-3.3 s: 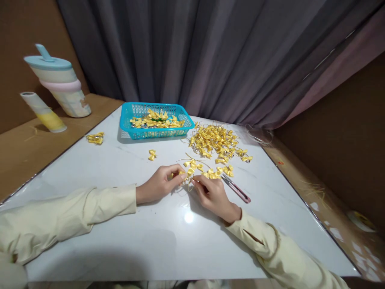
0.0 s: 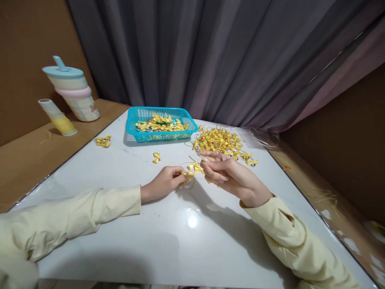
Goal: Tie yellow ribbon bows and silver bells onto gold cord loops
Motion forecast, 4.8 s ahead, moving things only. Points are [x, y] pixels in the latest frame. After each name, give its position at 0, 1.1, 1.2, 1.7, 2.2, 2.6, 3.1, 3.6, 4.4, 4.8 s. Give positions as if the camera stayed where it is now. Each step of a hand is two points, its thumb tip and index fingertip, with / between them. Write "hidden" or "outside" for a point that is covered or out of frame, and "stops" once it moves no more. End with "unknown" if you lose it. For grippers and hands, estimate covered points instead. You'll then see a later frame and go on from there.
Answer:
yellow ribbon bow with silver bell and gold cord loop: [188, 175] [189, 177] [189, 176] [191, 181] [193, 185] [194, 183] [193, 180] stops
left hand: [189, 176]/[183, 184] [191, 177]/[185, 185] [191, 176]/[184, 185] [192, 185]/[188, 192] [191, 181]/[189, 192] [193, 183]/[190, 192] [192, 181]/[188, 189] stops
right hand: [205, 166]/[204, 154] [204, 164]/[197, 146] [201, 163]/[194, 151] [194, 184]/[189, 180] [197, 187]/[197, 182] [196, 185]/[196, 181] [206, 171]/[201, 167] [205, 181]/[196, 163] [199, 189]/[195, 192] [197, 189]/[193, 193]

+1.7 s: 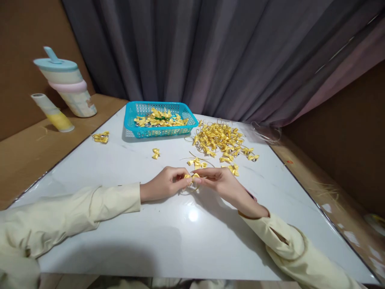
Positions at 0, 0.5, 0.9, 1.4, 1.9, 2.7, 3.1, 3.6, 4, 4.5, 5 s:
left hand: [192, 180]/[188, 187] [191, 177]/[189, 187] [193, 179]/[190, 187] [192, 177]/[188, 185] [191, 175]/[188, 183] [191, 173]/[187, 182] [191, 174]/[187, 182] [191, 174]/[188, 182] [192, 171]/[187, 180] [192, 172]/[189, 178] [193, 172]/[190, 178]
right hand: [194, 179]/[189, 175] [197, 182]/[197, 177] [197, 180]/[197, 176] [206, 166]/[201, 162] [206, 176]/[196, 158] [200, 184]/[195, 187] [197, 185]/[193, 189] [193, 185]/[190, 196] [193, 183]/[189, 194] [195, 181]/[192, 191] [197, 182]/[194, 191]

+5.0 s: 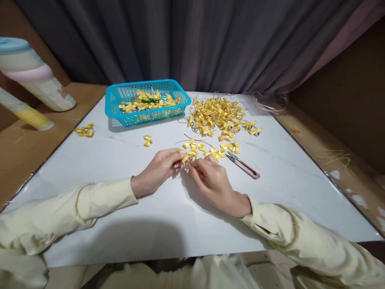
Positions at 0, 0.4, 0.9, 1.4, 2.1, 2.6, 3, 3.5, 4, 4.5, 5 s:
yellow ribbon bow with silver bell and gold cord loop: [188, 157] [187, 156] [185, 154] [189, 158] [186, 156] [187, 160] [189, 162] [190, 164] [193, 169] stops
left hand: [187, 155]/[184, 162] [185, 153]/[183, 161] [185, 152]/[182, 160] [188, 155]/[185, 164] [187, 158]/[184, 166] [188, 162]/[180, 169] [188, 163]/[185, 170] [189, 167]/[184, 173] [191, 171]/[185, 178] stops
right hand: [192, 166]/[190, 175] [191, 165]/[190, 172] [193, 168]/[193, 174] [192, 167]/[193, 174] [195, 159]/[195, 157] [190, 157]/[176, 136] [204, 137]/[201, 116] [214, 124]/[220, 102] [199, 121]/[208, 103] [194, 136]/[196, 134] [195, 144]/[189, 133]

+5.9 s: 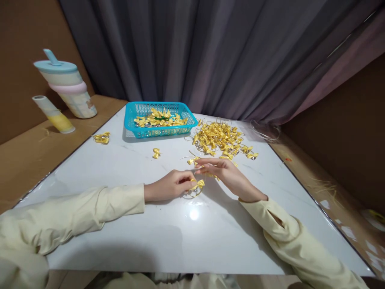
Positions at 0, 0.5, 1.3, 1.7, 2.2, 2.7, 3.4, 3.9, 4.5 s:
yellow ribbon bow with silver bell and gold cord loop: [197, 185] [195, 180] [198, 176] [196, 171] [196, 171] [197, 173] stops
left hand: [196, 184]/[190, 190] [193, 172]/[189, 182] [196, 176]/[194, 180] [195, 172]/[193, 176] [198, 170]/[195, 174] [199, 174]/[197, 177] [201, 176]/[197, 179] [200, 177]/[197, 178] [203, 176]/[199, 178]
right hand: [202, 166]/[195, 162] [201, 182]/[196, 178] [206, 171]/[201, 170] [217, 166]/[219, 147] [197, 178]/[193, 183] [197, 178]/[192, 187] [198, 181]/[193, 190] [198, 180]/[197, 192] [201, 181]/[197, 192]

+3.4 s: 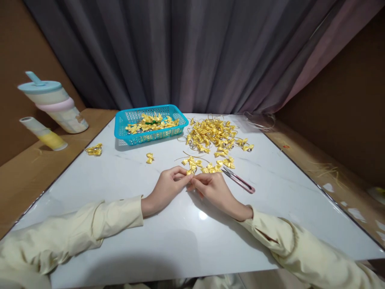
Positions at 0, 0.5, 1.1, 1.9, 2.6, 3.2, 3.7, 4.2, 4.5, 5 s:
yellow ribbon bow with silver bell and gold cord loop: [191, 173] [191, 173] [193, 173] [192, 170] [192, 174] [192, 174] [193, 174] [192, 177] [194, 179] [195, 180]
left hand: [194, 175]/[191, 178] [193, 177]/[191, 178] [196, 175]/[193, 178] [193, 173]/[190, 175] [193, 176]/[192, 179] [193, 177]/[192, 180] [191, 179]/[191, 181] [192, 180]/[193, 184] [194, 182]/[195, 186] [196, 184]/[195, 189]
right hand: [193, 181]/[188, 191] [192, 180]/[192, 193] [195, 181]/[192, 192] [201, 176]/[197, 171] [196, 180]/[193, 183] [200, 176]/[198, 179] [201, 176]/[202, 184] [200, 174]/[201, 179] [199, 174]/[200, 178] [202, 176]/[203, 181]

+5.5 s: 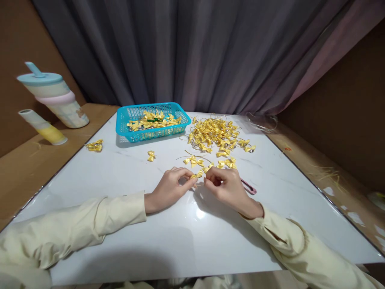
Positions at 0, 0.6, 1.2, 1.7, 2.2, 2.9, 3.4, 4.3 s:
yellow ribbon bow with silver bell and gold cord loop: [197, 175] [197, 182] [199, 183] [198, 178] [195, 178] [195, 177] [193, 173] [192, 173]
left hand: [195, 179]/[195, 182] [197, 186]/[197, 190] [199, 188]/[198, 192] [196, 181]/[196, 183] [195, 180]/[195, 183] [197, 179]/[196, 183] [195, 175]/[193, 177] [193, 173]/[192, 175]
right hand: [208, 180]/[211, 187] [206, 183]/[206, 189] [207, 180]/[209, 186] [209, 182]/[210, 188] [200, 188]/[204, 190] [199, 185]/[203, 189] [196, 180]/[199, 183] [190, 185]/[196, 177]

